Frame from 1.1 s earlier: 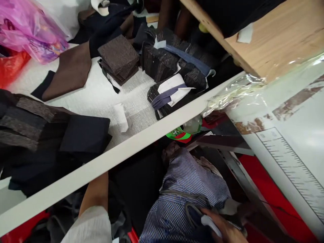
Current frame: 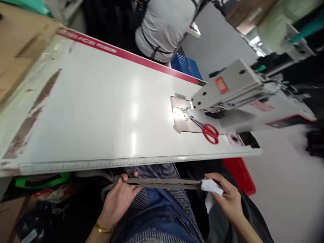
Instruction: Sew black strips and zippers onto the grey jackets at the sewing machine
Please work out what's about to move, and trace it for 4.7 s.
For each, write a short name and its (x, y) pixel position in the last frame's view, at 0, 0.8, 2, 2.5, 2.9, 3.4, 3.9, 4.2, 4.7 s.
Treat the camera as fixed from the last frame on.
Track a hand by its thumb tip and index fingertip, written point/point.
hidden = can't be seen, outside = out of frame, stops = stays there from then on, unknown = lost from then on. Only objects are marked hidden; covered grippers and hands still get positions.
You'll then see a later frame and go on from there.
grey fabric strip with white tag: (170, 183) (177, 184) (204, 195) (218, 203) (217, 205) (200, 209) (207, 216) (197, 210) (181, 197)
left hand: (122, 176)/(125, 180) (133, 195)/(136, 188) (188, 202)/(191, 199) (194, 210)/(193, 206) (195, 217)/(197, 213) (187, 220)/(184, 210) (206, 214)/(200, 208) (178, 200)/(178, 196) (161, 194)/(162, 187)
right hand: (208, 184)/(204, 177) (220, 182)/(213, 174) (194, 203)/(187, 192) (202, 213)/(197, 202) (204, 219)/(202, 211) (202, 197)/(202, 189) (201, 217)/(193, 209) (190, 220)/(187, 208) (180, 206)/(176, 204)

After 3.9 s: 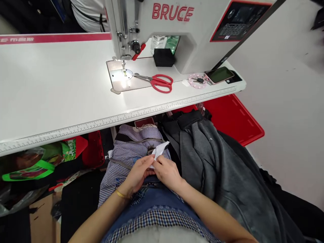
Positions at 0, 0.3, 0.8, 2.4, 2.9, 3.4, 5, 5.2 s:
grey fabric strip with white tag: (153, 159) (148, 158) (141, 154) (141, 140) stops
white notebook: hidden hidden hidden (40, 150) (37, 153) (30, 156) (104, 114) (97, 90)
left hand: (151, 157)/(156, 156) (136, 156)/(139, 154) (124, 157)/(127, 152) (33, 150)/(32, 152) (38, 165)/(34, 163) (21, 164)/(32, 166) unknown
right hand: (156, 163)/(151, 160) (149, 169)/(146, 161) (149, 163)/(147, 162) (74, 155)/(65, 153) (41, 160)/(38, 165) (44, 159)/(44, 160) (103, 118)/(92, 126) (113, 104)/(112, 104)

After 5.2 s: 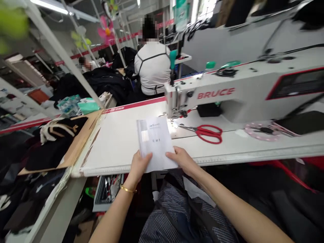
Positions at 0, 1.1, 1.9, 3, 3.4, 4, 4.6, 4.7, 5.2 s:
white notebook: (156, 144) (155, 146) (149, 147) (148, 137) stops
black pen with gold tip: hidden (157, 146) (153, 145) (189, 183) (153, 144) (157, 141) stops
black pen cap: hidden (152, 137) (144, 140) (144, 138) (140, 133) (139, 135) stops
left hand: (152, 154)/(150, 149) (135, 160)/(129, 150) (143, 142)/(145, 137) (145, 139)/(145, 136) (142, 134)/(145, 130) (145, 143)/(146, 137) stops
right hand: (165, 154)/(163, 152) (178, 140)/(172, 134) (150, 141)/(147, 144) (185, 184)/(181, 182) (142, 145)/(143, 151) (143, 142)/(146, 149) stops

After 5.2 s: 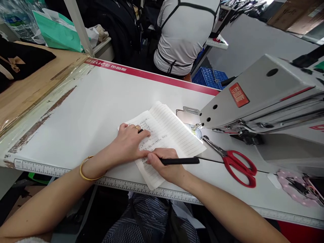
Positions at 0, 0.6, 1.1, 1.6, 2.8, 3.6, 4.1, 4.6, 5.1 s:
grey fabric strip with white tag: (175, 215) (175, 215) (175, 215) (175, 215) (175, 215) (175, 215) (177, 240) outside (166, 219)
black pen with gold tip: (174, 161) (173, 162) (173, 161) (174, 161) (177, 159) outside outside outside outside
right hand: (149, 154)/(149, 166) (149, 154)/(149, 164) (150, 152)/(152, 165) (151, 152)/(153, 164) (156, 148)/(156, 160) outside/(196, 239) outside/(180, 239) outside outside

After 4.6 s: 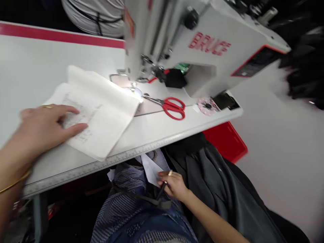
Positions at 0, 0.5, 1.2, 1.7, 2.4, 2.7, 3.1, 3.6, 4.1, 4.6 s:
grey fabric strip with white tag: (153, 185) (141, 175) stops
black pen with gold tip: (164, 186) (178, 173) (106, 129) (109, 130) (113, 128) (112, 128) (112, 129) (115, 124) (114, 125) (113, 118)
right hand: (161, 182)/(161, 181) (171, 166)/(174, 166) (77, 136)/(85, 145) (79, 134)/(90, 143) (83, 131)/(93, 141) (84, 131)/(94, 141) (84, 130)/(94, 140) (86, 127)/(97, 138) (87, 125)/(97, 137) (87, 124)/(96, 135)

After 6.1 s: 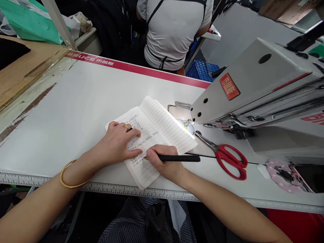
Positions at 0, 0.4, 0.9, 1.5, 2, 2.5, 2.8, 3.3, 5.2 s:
white notebook: (150, 140) (150, 140) (150, 140) (150, 140) (150, 140) (150, 140) (150, 140) (150, 140) (134, 220)
black pen with gold tip: (173, 158) (170, 159) (171, 159) (172, 159) (172, 158) (181, 154) (175, 158) (161, 154) hidden
black pen cap: (130, 130) (129, 130) (128, 129) (129, 128) (128, 129) (131, 130) (135, 138) (140, 149) hidden
left hand: (141, 150)/(138, 137) (142, 151)/(138, 137) (141, 147)/(137, 136) (141, 147)/(138, 136) (141, 147)/(138, 136) (134, 132)/(141, 124) (138, 139)/(145, 121) (137, 147)/(150, 127) (128, 231)/(129, 203)
right hand: (148, 151)/(149, 161) (148, 150)/(149, 161) (149, 149)/(149, 159) (149, 148)/(150, 160) (150, 148)/(151, 160) (153, 146)/(152, 152) (155, 150)/(149, 146) (150, 141)/(147, 147) unknown

